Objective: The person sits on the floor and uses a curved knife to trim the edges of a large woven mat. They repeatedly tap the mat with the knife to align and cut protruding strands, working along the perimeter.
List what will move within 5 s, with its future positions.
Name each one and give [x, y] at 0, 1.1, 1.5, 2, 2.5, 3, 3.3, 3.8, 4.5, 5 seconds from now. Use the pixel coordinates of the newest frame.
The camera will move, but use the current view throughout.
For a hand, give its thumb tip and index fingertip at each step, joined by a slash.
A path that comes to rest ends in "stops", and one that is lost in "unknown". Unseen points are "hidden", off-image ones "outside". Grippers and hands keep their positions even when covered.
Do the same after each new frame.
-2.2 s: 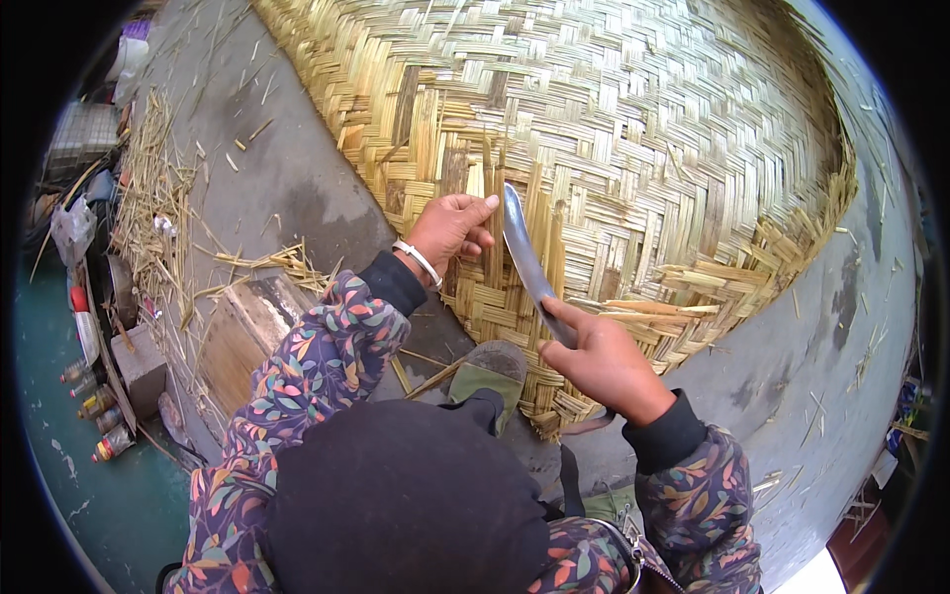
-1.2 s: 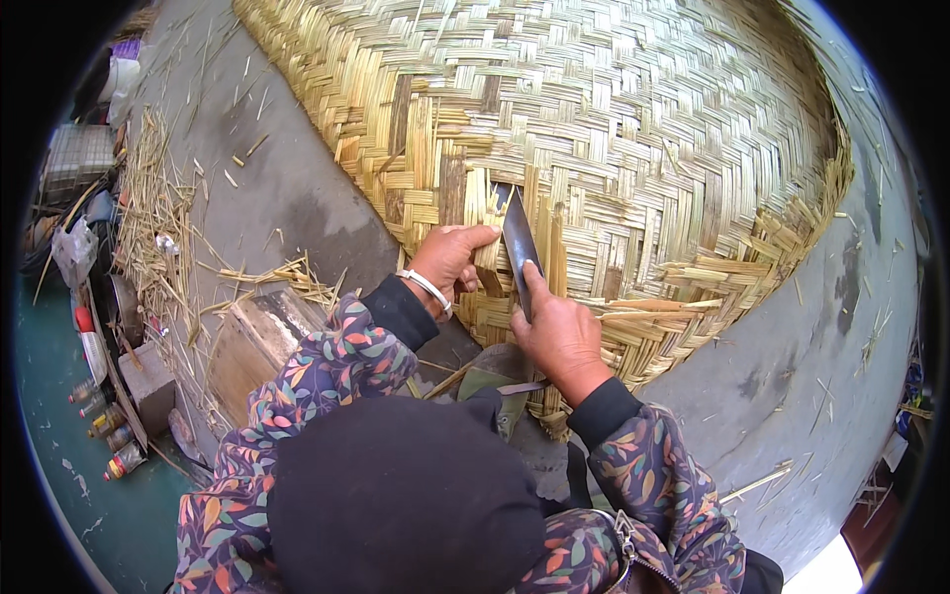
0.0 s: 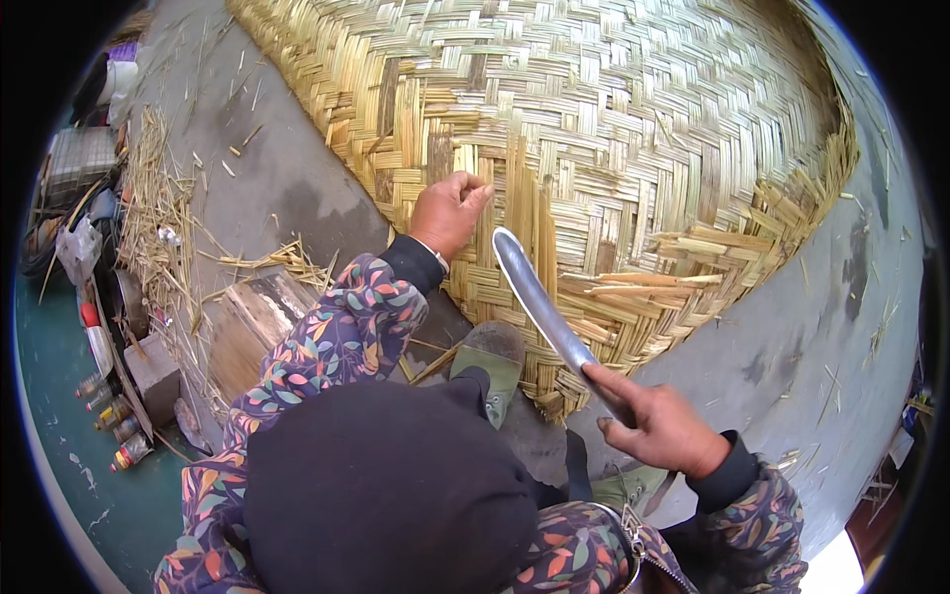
curved knife: [549, 319] [532, 273] [522, 251] [526, 247] [576, 318] [564, 328] [506, 361] [542, 319] [546, 288] [542, 267]
left hand: [495, 194]/[482, 195] [498, 189]/[494, 208] [499, 202]/[494, 218] [509, 208]/[497, 223] [498, 213]/[472, 224] [500, 212]/[482, 208] [530, 238]/[531, 227] [517, 234]/[512, 235] [511, 221]/[502, 244] [523, 224]/[509, 246]
right hand: [610, 428]/[592, 366] [542, 352]/[550, 311] [527, 317]/[536, 276] [533, 310]/[540, 267] [612, 417]/[613, 361] [604, 439]/[594, 377] [578, 473]/[546, 407] [571, 406]/[554, 354] [561, 370]/[566, 322] [547, 333]/[554, 284]

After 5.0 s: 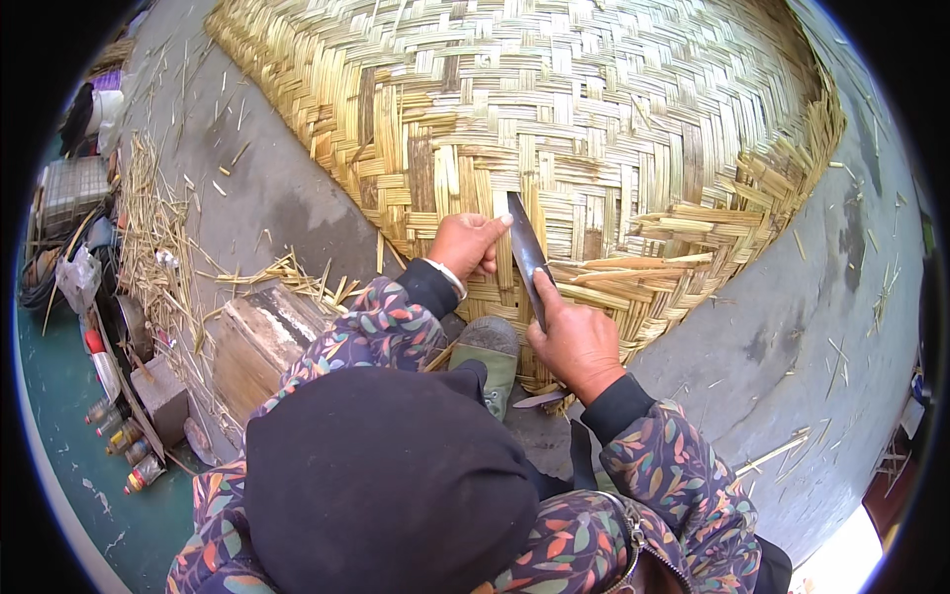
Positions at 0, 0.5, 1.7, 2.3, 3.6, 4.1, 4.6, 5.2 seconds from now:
curved knife: [530, 260] [578, 328] [511, 366] [527, 339] [542, 278] [555, 283] [599, 323] [591, 335]
left hand: [509, 219]/[496, 242] [507, 234]/[484, 234] [509, 259]/[519, 255] [520, 250]/[508, 259] [522, 245]/[518, 253] [524, 259]/[494, 259] [515, 222]/[507, 222] [531, 274]/[538, 252]
right hand: [540, 326]/[543, 276] [631, 428]/[616, 371] [583, 465]/[547, 400] [569, 431]/[547, 367] [543, 335]/[550, 284] [572, 353]/[572, 301] [634, 425]/[629, 365] [623, 420]/[617, 366]

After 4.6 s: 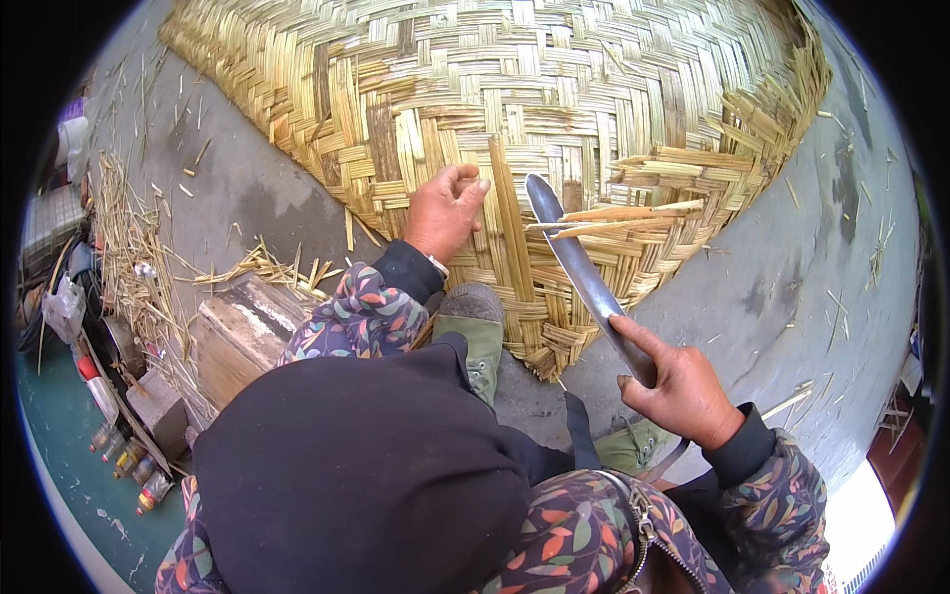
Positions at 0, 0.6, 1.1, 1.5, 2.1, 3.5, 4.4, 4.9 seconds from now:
curved knife: [586, 281] [579, 294] [586, 287] [588, 287] [574, 293] [546, 258] [598, 331] [482, 212]
left hand: [488, 182]/[480, 183] [510, 234]/[515, 211] [529, 232]/[531, 219] [532, 244]/[535, 239] [523, 216]/[520, 218] [519, 209]/[520, 221] [493, 201]/[477, 215] [422, 216]/[428, 244]
right hand: [633, 387]/[622, 324] [620, 383]/[610, 325] [623, 374]/[612, 315] [623, 366]/[611, 307] [615, 383]/[602, 324] [550, 324]/[550, 265] [650, 417]/[633, 365] [565, 312]/[541, 254]

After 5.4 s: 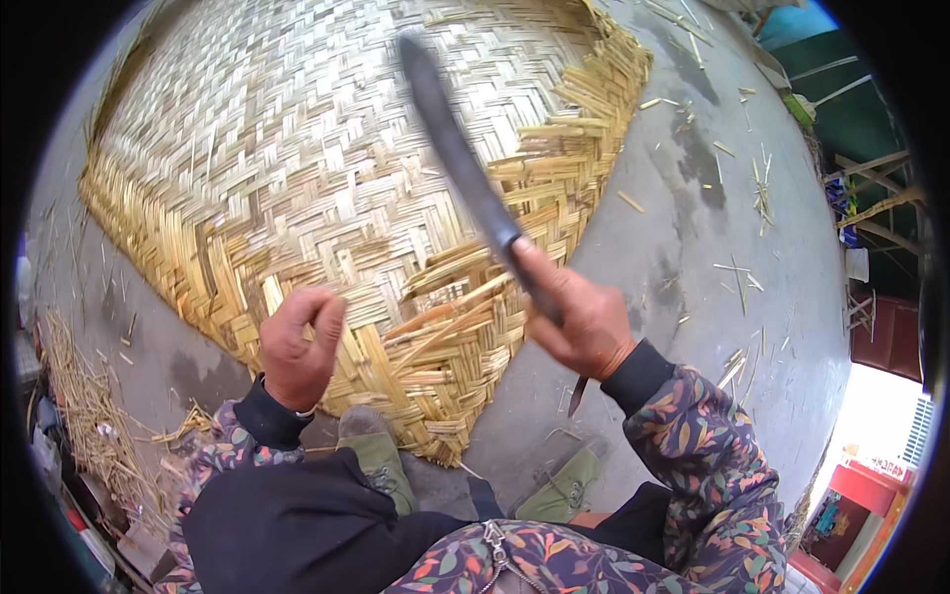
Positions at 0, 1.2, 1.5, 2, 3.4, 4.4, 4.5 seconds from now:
curved knife: [472, 181] [549, 102] [548, 100] [543, 113] [501, 107] [400, 21] [407, 27]
left hand: [348, 301]/[340, 305] [469, 275]/[492, 247] [462, 275]/[492, 244] [499, 242]/[508, 219] [433, 197]/[419, 155] [447, 181]/[416, 170] [449, 185]/[415, 171]
right hand: [538, 310]/[528, 239] [547, 163]/[552, 127] [546, 162]/[551, 125] [549, 179]/[554, 135] [572, 150]/[538, 120] [516, 24]/[428, 31] [528, 29]/[443, 38]

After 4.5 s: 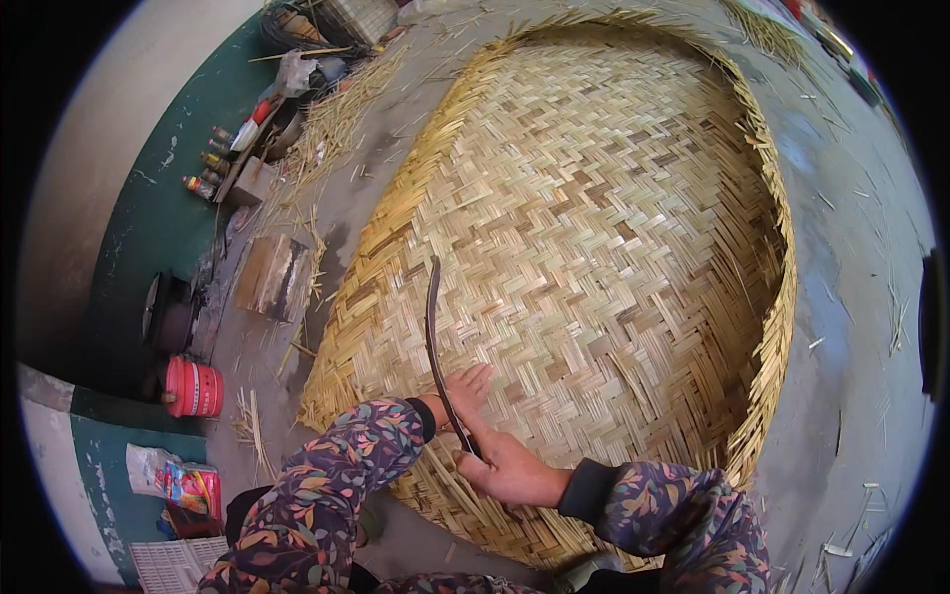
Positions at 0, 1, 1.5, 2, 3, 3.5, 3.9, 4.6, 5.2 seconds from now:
curved knife: [435, 361] [387, 470] [374, 454] [380, 432] [376, 420] [383, 415] [392, 432] [391, 435] [401, 451]
left hand: [468, 412]/[485, 383] [347, 381]/[352, 377] [382, 399]/[383, 403] [368, 397]/[373, 404] [367, 389]/[368, 401] [378, 390]/[382, 400] [385, 405]/[375, 416] [390, 405]/[392, 408] [395, 418]/[392, 425]
right hand: [457, 457]/[452, 390] [444, 525]/[409, 486] [402, 508]/[392, 471] [394, 471]/[401, 442] [386, 457]/[392, 428] [392, 455]/[394, 423] [411, 480]/[412, 447] [410, 489]/[412, 451] [419, 496]/[423, 464]

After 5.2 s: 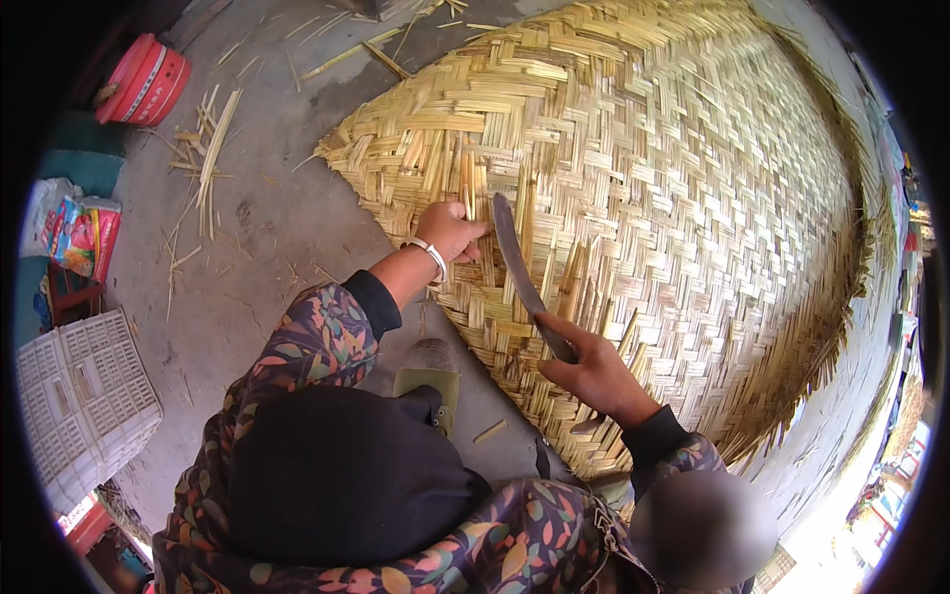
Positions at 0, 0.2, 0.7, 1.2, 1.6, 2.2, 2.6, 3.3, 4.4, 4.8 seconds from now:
curved knife: [525, 287] [521, 274] [508, 252] [506, 241] [509, 242] [611, 300] [571, 303] [523, 289] [520, 268] [599, 327]
left hand: [489, 224]/[474, 229] [491, 220]/[474, 224] [488, 196]/[479, 210] [491, 208]/[482, 217] [492, 226]/[464, 223] [490, 186]/[485, 190] [523, 235]/[515, 234] [495, 234]/[494, 247] [509, 249]/[477, 252] [516, 218]/[503, 219]
right hand: [545, 369]/[543, 318] [534, 352]/[536, 305] [505, 321]/[517, 273] [500, 303]/[511, 254] [502, 302]/[512, 255] [625, 405]/[623, 342] [591, 405]/[585, 342] [552, 369]/[541, 329] [515, 340]/[531, 290] [611, 424]/[613, 367]

